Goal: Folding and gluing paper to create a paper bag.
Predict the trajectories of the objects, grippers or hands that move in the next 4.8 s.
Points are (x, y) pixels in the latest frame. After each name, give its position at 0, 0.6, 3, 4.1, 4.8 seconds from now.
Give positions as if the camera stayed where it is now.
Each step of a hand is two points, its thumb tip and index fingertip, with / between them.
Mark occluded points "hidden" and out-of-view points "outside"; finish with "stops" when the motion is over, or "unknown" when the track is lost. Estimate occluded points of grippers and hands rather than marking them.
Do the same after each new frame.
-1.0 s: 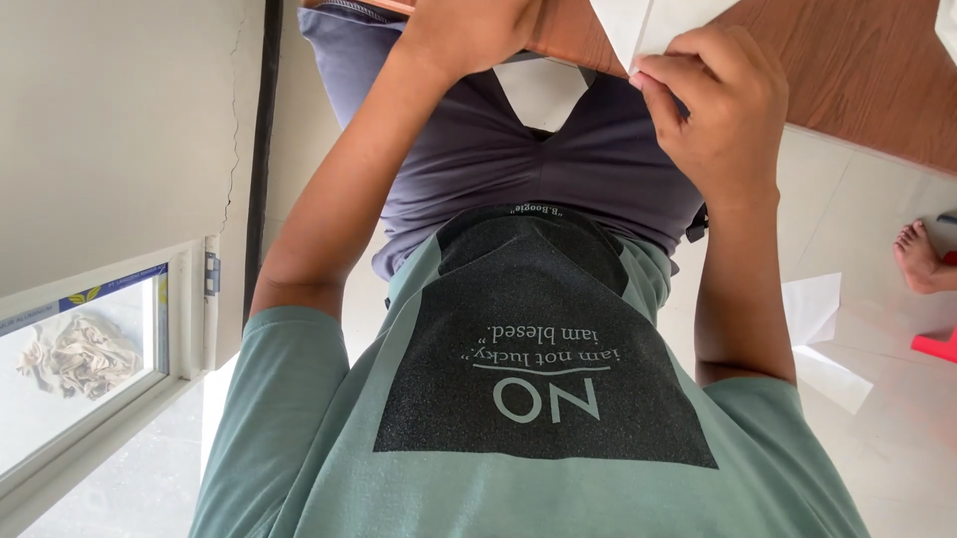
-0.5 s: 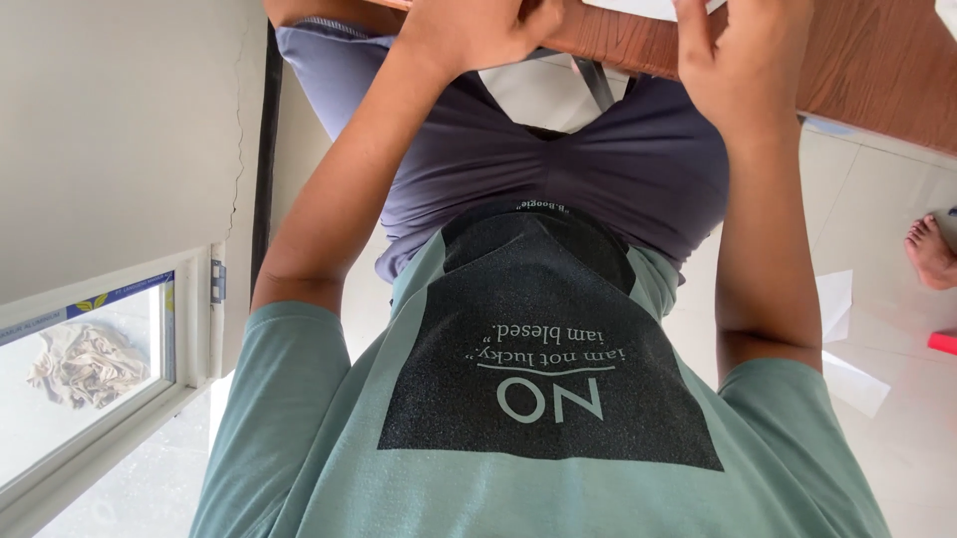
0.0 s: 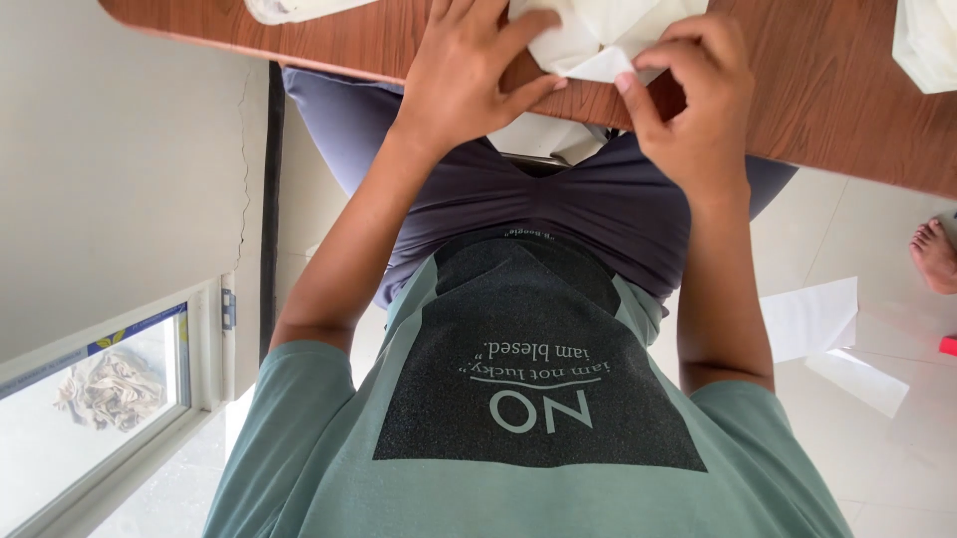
white paper bag: (606, 27) (623, 16) hidden outside outside
left hand: (569, 72)/(551, 26) (556, 50)/(568, 55) unknown
right hand: (620, 61)/(640, 65) (653, 72)/(666, 46) unknown

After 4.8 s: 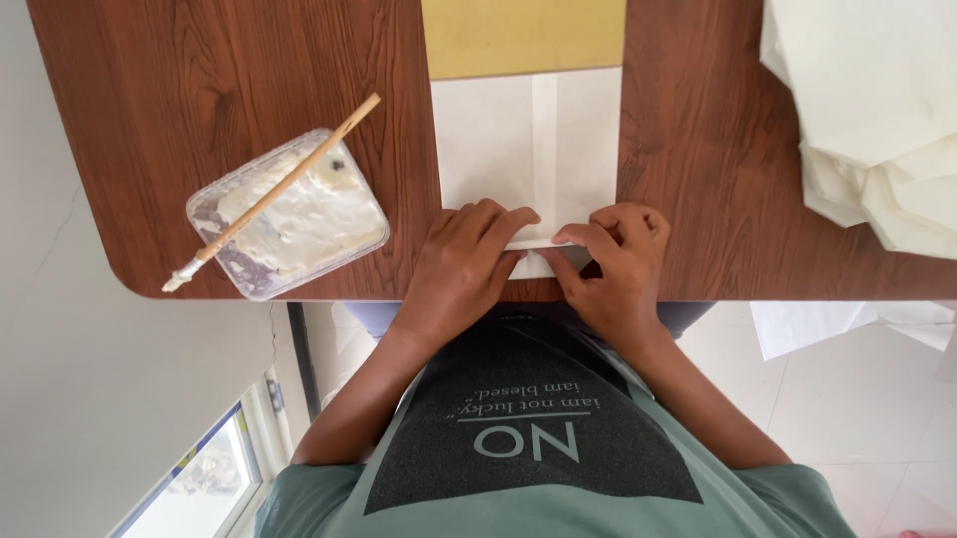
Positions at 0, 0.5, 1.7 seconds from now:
white paper bag: (528, 164) (530, 162) (563, 219)
yellow cardboard template: (523, 36) (523, 36) (402, 68)
left hand: (518, 244)/(534, 221) (527, 273)/(530, 260) (403, 334)/(357, 242)
right hand: (547, 236)/(557, 237) (565, 286)/(564, 284) (577, 349)/(571, 340)

